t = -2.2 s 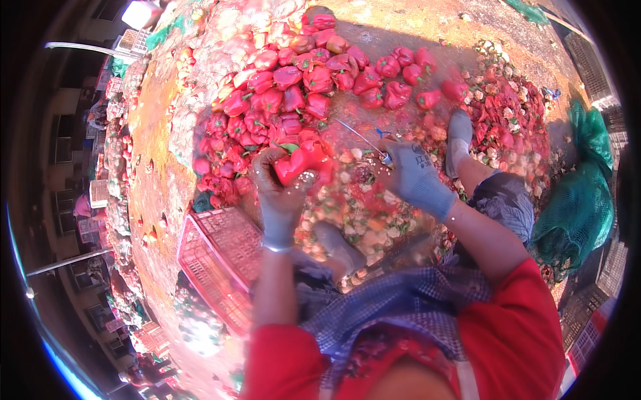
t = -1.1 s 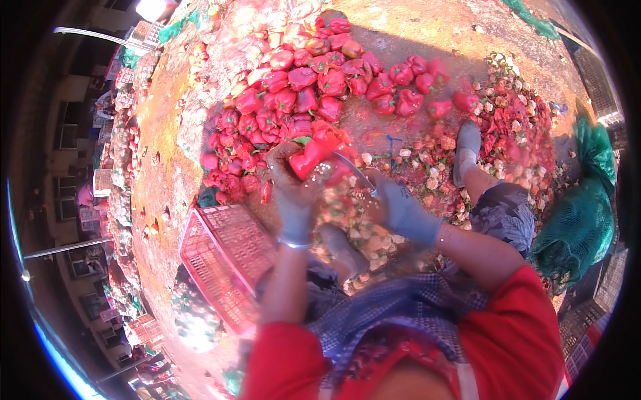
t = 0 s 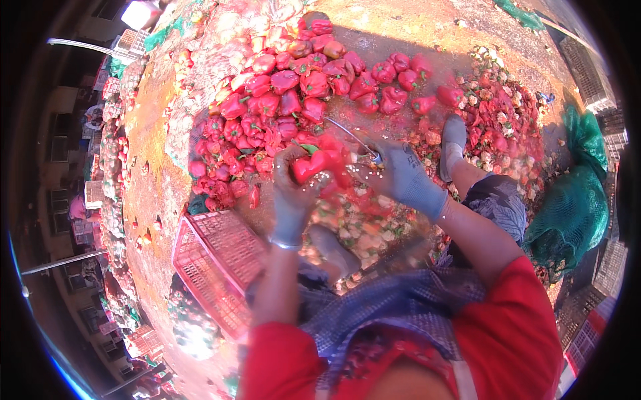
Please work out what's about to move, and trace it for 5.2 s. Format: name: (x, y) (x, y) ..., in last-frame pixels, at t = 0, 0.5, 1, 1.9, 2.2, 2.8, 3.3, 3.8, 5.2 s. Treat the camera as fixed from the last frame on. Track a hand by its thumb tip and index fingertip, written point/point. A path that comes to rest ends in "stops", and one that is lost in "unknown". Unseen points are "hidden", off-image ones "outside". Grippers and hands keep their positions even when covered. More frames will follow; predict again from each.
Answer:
curved knife: (354, 137) (354, 139) (342, 152) (324, 168) (341, 155) (336, 157) (349, 130) (344, 137) (327, 170)
red bell pepper with long green stem: (316, 165) (334, 181) (324, 172) (340, 187) (343, 187) (342, 190) (326, 197) (333, 200) (349, 213)
left hand: (328, 176)/(301, 152) (349, 193)/(325, 160) (338, 187)/(312, 151) (353, 195)/(333, 156) (349, 198)/(334, 159) (346, 188)/(339, 165) (311, 178)/(317, 161) (312, 176)/(334, 169) (335, 188)/(352, 186)
right hand: (357, 170)/(356, 138) (361, 171)/(359, 148) (356, 175)/(350, 137) (362, 184)/(346, 151) (360, 192)/(349, 153) (357, 181)/(352, 149) (357, 167)/(357, 131) (355, 168)/(356, 147) (362, 192)/(359, 172)

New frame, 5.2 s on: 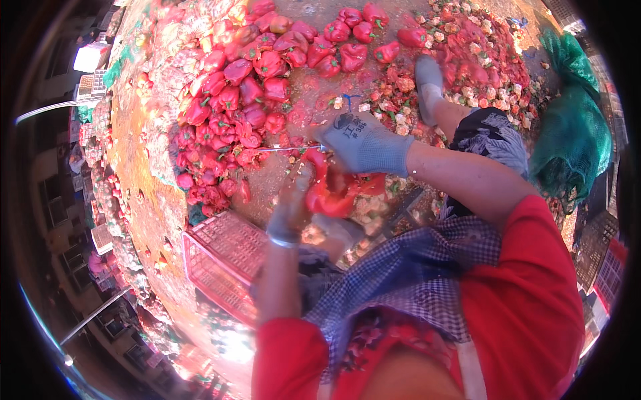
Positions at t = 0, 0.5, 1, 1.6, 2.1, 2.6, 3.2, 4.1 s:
curved knife: (290, 149) (324, 67) (330, 61) (371, 39) (420, 60) (426, 65) (331, 126) (332, 141)
red bell pepper with long green stem: (327, 187) (274, 164) (172, 293) hidden hidden hidden hidden hidden
red bell pepper: (327, 67) (327, 67) (327, 67) (327, 67) (327, 67) (337, 86) (288, 126) (277, 136)
left hand: (302, 166)/(324, 157) (277, 164)/(257, 158) (178, 289)/(167, 300) (217, 207)/(208, 202) (327, 81)/(323, 66) (341, 94)/(328, 79) (314, 142)/(273, 112) (307, 146)/(264, 123)
right hand: (334, 162)/(326, 142) (330, 106)/(333, 90) (336, 99)/(331, 87) (358, 83)/(366, 74) (397, 101)/(398, 96) (402, 111)/(400, 106) (343, 151)/(340, 138) (344, 162)/(339, 146)

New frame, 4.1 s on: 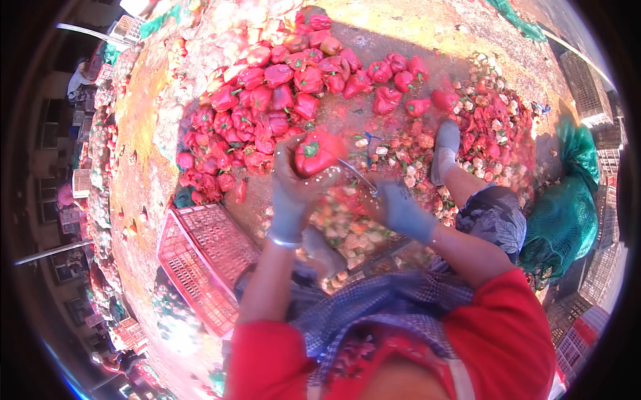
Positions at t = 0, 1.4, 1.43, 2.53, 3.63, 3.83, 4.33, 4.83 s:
curved knife: (359, 175) (348, 161) (346, 161) (334, 165) (356, 142) (368, 129) (436, 102) (387, 101)
red bell pepper: (317, 154) (340, 182) (340, 182) (335, 187) (332, 194) (328, 185) (261, 174) (177, 282)
left hand: (339, 172)/(306, 137) (351, 196)/(338, 163) (350, 196)/(338, 164) (345, 189)/(336, 168) (303, 172)/(301, 162) (301, 168)/(304, 161) (256, 171)/(243, 161) (171, 246)/(171, 233)
right hand: (363, 196)/(363, 181) (359, 204)/(351, 156) (359, 203)/(351, 156) (352, 190)/(350, 166) (358, 175)/(358, 154) (361, 167)/(363, 150) (394, 135)/(393, 126) (368, 138)/(366, 140)

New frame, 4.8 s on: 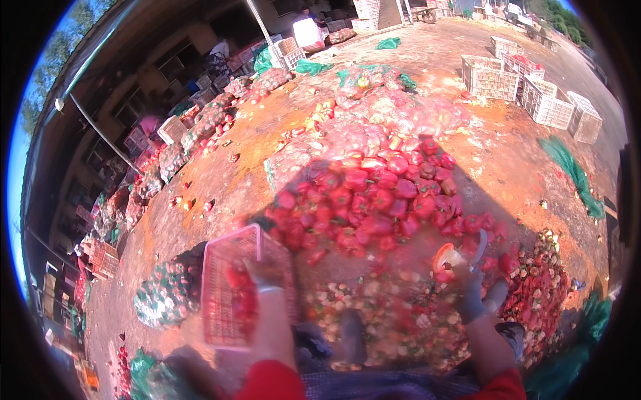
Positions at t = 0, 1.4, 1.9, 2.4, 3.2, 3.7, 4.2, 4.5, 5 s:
curved knife: (481, 248) (436, 267) (451, 260) (420, 272) (432, 261) (481, 263) (547, 286) (544, 292) (534, 288)
large red bell pepper: (471, 249) (471, 249) (471, 249) (471, 249) (471, 249) (471, 249) (471, 249) (473, 247) (461, 258)
left hand: (256, 250)/(264, 242) (431, 286)/(433, 281) (426, 283)/(426, 280) (421, 281)/(420, 277) (400, 276)/(399, 273) (269, 247)/(268, 235) (454, 264)/(458, 246) (468, 259)/(474, 243) (464, 268)/(455, 250)
right hand: (458, 267)/(455, 269) (429, 299)/(442, 274) (433, 291)/(439, 280) (426, 292)/(437, 276) (421, 291)/(429, 281) (465, 286)/(464, 287) (521, 298)/(520, 292) (510, 313)/(515, 300) (504, 303)/(504, 300)

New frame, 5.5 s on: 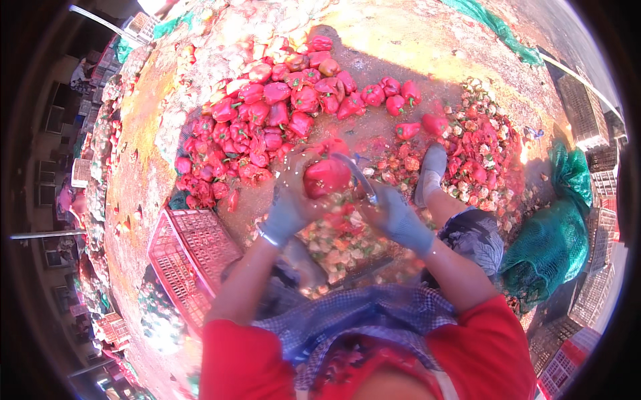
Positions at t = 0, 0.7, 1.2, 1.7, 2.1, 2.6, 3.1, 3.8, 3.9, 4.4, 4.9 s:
curved knife: (358, 174) (335, 188) (341, 185) (347, 151) (347, 146) (340, 146) (342, 100) (274, 167) (287, 167) (312, 149) (311, 147)
large red bell pepper: (327, 175) (290, 157) (274, 157) (319, 190) (295, 182) (261, 183) (201, 189) (273, 190) (287, 189) (302, 192) (306, 191)
left hand: (336, 197)/(317, 155) (307, 177)/(270, 149) (289, 172)/(257, 148) (323, 211)/(302, 167) (289, 184)/(260, 158) (255, 172)/(243, 164) (204, 179)/(203, 182) (288, 207)/(283, 180) (301, 209)/(302, 188) (301, 207)/(299, 167) (311, 203)/(304, 171)
right hand: (358, 205)/(360, 193) (340, 216)/(341, 200) (337, 218)/(340, 192) (340, 195)/(342, 162) (336, 190)/(338, 167) (318, 191)/(319, 175) (306, 142)/(307, 129) (300, 194)/(284, 148) (309, 198)/(296, 153) (317, 192)/(320, 150) (318, 182)/(326, 157)

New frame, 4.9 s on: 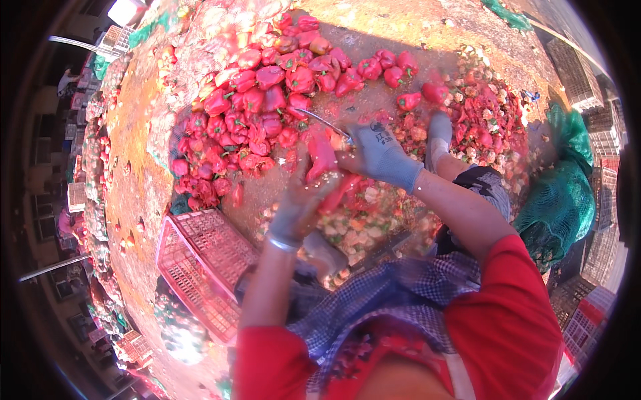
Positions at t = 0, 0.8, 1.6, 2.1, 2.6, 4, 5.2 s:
curved knife: (324, 122) (349, 86) (330, 100) (333, 101) (314, 129) (531, 90) (373, 143)
large red bell pepper: (327, 168) (255, 182) hidden hidden hidden hidden hidden
small tapered red bell pepper: (408, 101) (408, 101) (408, 101) (408, 101) (408, 101) (408, 101) (342, 139)
left hand: (335, 180)/(320, 148) (254, 200)/(242, 181) (320, 161)/(323, 157) (314, 169)/(314, 163) (305, 174)/(305, 166) (369, 120)/(359, 111) (345, 152)/(327, 116)
right hand: (338, 158)/(341, 131) (338, 130)/(329, 122) (325, 149)/(318, 132) (323, 151)/(320, 144) (318, 172)/(313, 152) (504, 98)/(490, 95) (386, 163)/(384, 150)

